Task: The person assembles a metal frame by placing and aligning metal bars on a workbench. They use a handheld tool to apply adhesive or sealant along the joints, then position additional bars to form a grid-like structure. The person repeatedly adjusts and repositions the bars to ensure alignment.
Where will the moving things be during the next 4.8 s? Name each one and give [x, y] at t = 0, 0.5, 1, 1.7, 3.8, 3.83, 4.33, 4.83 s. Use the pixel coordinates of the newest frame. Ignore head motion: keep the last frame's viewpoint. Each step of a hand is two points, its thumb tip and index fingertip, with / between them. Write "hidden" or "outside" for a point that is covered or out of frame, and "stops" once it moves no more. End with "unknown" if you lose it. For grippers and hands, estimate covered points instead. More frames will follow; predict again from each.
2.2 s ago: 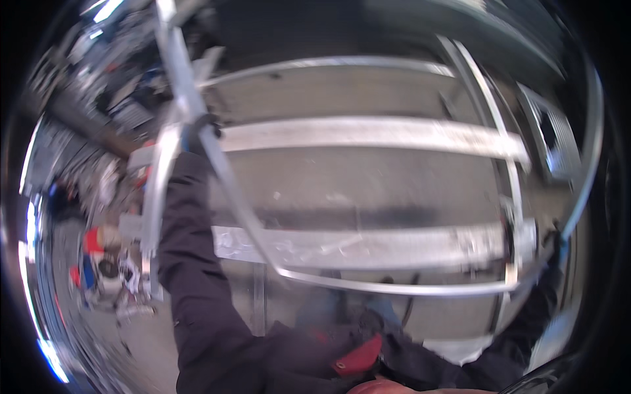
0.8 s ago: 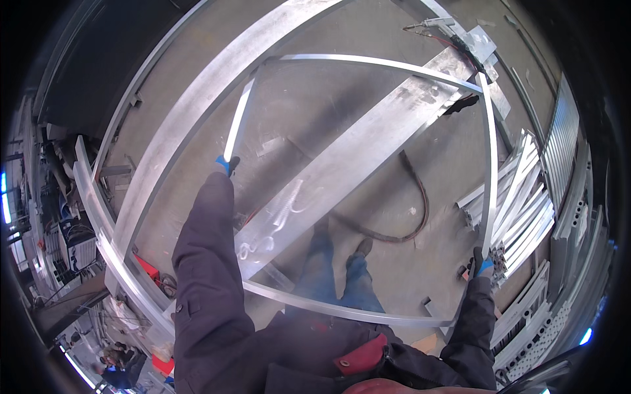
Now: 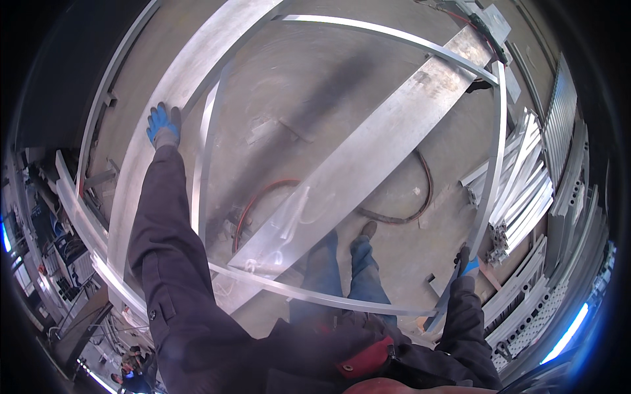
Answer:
rectangular aluminium frame: [347, 163] [350, 164] [350, 166] [358, 166] [355, 167] [354, 168] [375, 181] [415, 187]
right hand: [465, 245]/[464, 247] [462, 248]/[460, 251] [465, 250]/[462, 253] [466, 259]/[464, 260] [463, 256]/[461, 259] [463, 257]/[461, 260] [470, 270]/[468, 272] [480, 285]/[477, 283]

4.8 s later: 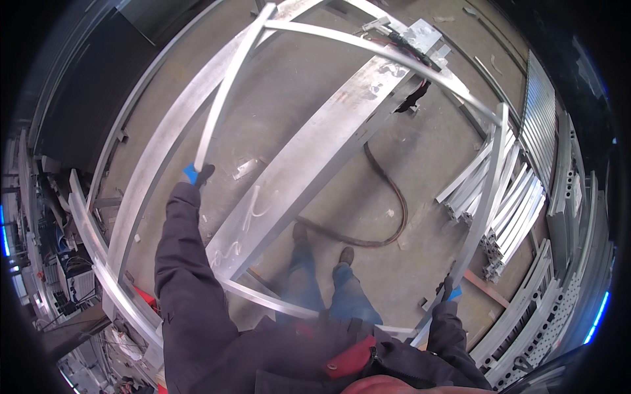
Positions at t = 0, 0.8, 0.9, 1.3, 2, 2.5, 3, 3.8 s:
rectangular aluminium frame: [340, 177] [149, 40] [119, 52] [201, 68] [239, 119] [240, 122] [243, 97] [227, 105]
left hand: [210, 167]/[205, 167] [138, 222]/[133, 215] [184, 211]/[175, 205] [253, 209]/[267, 201] [309, 201]/[321, 192] [331, 234]/[323, 228] [289, 242]/[299, 237] [293, 237]/[303, 234]
right hand: [449, 277]/[447, 277] [410, 84]/[400, 70] [373, 52]/[369, 47] [347, 32]/[354, 38] [336, 65]/[339, 57] [370, 82]/[368, 78] [382, 92]/[384, 86] [374, 91]/[380, 85]

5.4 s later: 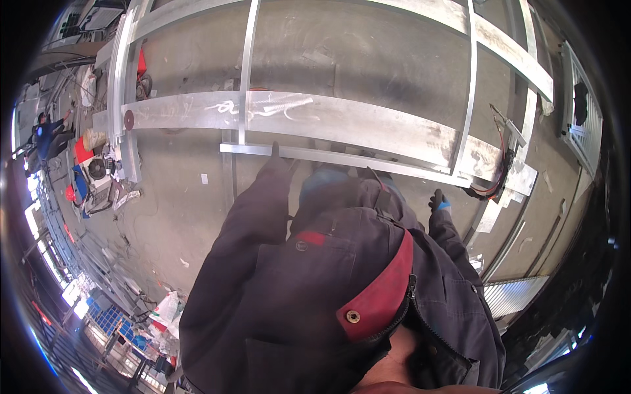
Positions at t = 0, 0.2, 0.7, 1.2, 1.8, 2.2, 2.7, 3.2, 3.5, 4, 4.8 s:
rectangular aluminium frame: [360, 54] [356, 61] [373, 69] [389, 88] [408, 83] [400, 69] [359, 60] [358, 52] stops
left hand: [296, 168]/[298, 159] [290, 168]/[293, 158] [290, 148]/[298, 152] [276, 142]/[287, 147] [367, 171]/[380, 155] [414, 181]/[408, 180] [387, 183]/[390, 174] [303, 214]/[304, 211] [272, 233]/[268, 227] [221, 215]/[219, 207] [156, 169]/[160, 164]
right hand: [437, 186]/[434, 190] [439, 186]/[432, 192] [445, 179]/[432, 180] [437, 177]/[429, 179] [381, 237]/[378, 238] [366, 234]/[364, 234] [392, 243]/[391, 243] [442, 188]/[443, 188] [369, 185]/[372, 175] [259, 190]/[265, 180] [162, 134]/[171, 119]

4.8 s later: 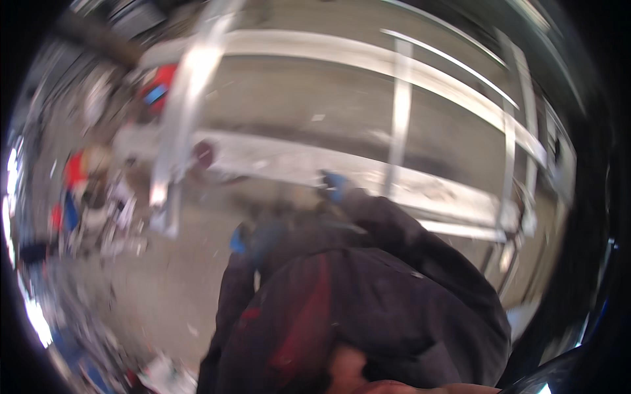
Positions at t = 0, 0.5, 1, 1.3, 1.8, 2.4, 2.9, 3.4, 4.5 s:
bundle of aluminium bars: [187, 94] [187, 94] [194, 92] [204, 92] [219, 72] [289, 43] [254, 146] [386, 179] [478, 112]
left hand: [247, 227]/[250, 222] [183, 168]/[178, 161] [181, 155]/[176, 144] [182, 139]/[182, 134] [213, 136]/[206, 122] [232, 115]/[239, 80] [291, 210]/[304, 187] [389, 206]/[399, 192] [488, 164]/[476, 150]
right hand: [316, 188]/[319, 173] [245, 120]/[242, 121] [204, 100]/[201, 106] [220, 103]/[216, 107] [225, 85]/[219, 94] [272, 110]/[279, 96] [328, 266]/[336, 240] [390, 299]/[394, 283] [500, 253]/[496, 248]

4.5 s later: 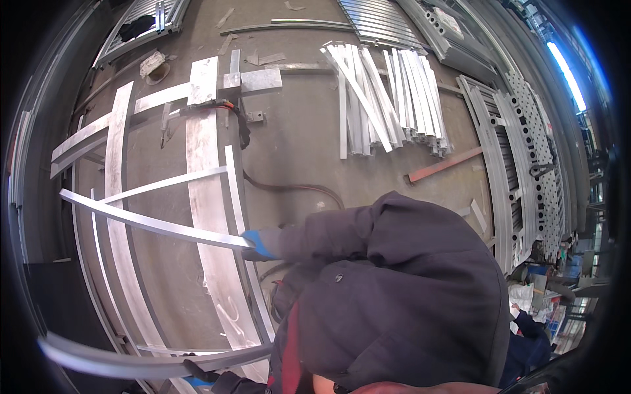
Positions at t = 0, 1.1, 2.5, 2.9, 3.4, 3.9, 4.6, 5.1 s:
bundle of aluminium bars: [158, 366] [227, 321] [229, 304] [231, 306] [238, 311] [235, 316] [238, 315] [240, 317]
aluminium bar: [158, 227] [151, 268] [159, 281] [164, 283] [194, 277] [189, 283] [201, 280] [206, 279]
left hand: [185, 361]/[182, 357] [261, 314]/[259, 319] [268, 305]/[268, 312] [266, 306]/[264, 313] [263, 307]/[264, 313] [260, 312]/[260, 318] stops
right hand: [245, 258]/[243, 247] [220, 253]/[222, 242] [224, 268]/[218, 257] [219, 272]/[213, 261] [222, 272]/[216, 258] [229, 272]/[232, 257] [230, 273]/[221, 258] [231, 274]/[220, 258]

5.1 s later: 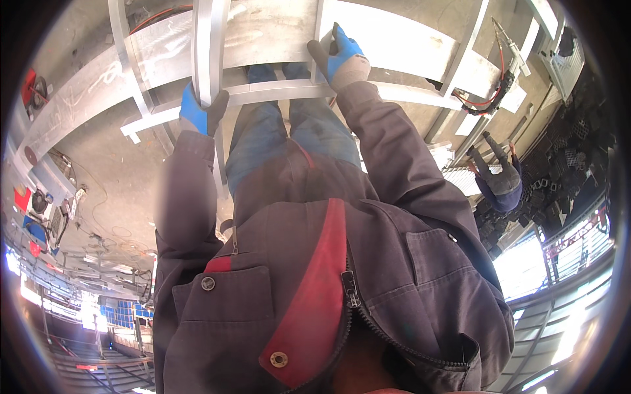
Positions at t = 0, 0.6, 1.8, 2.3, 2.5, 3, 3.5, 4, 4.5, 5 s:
bundle of aluminium bars: [209, 47] [208, 48] [220, 13] [220, 13] [209, 14] hidden hidden [152, 19] [189, 46] [194, 47]
aluminium bar: [325, 10] [327, 9] outside stops
right hand: [310, 47]/[335, 26] [310, 46]/[337, 24] [311, 46]/[336, 23] [311, 47]/[336, 24] [319, 47]/[346, 28] [236, 145]/[224, 103] [340, 108]/[338, 70] [397, 85]/[395, 80] [382, 65]/[389, 56] [385, 49]/[395, 39]

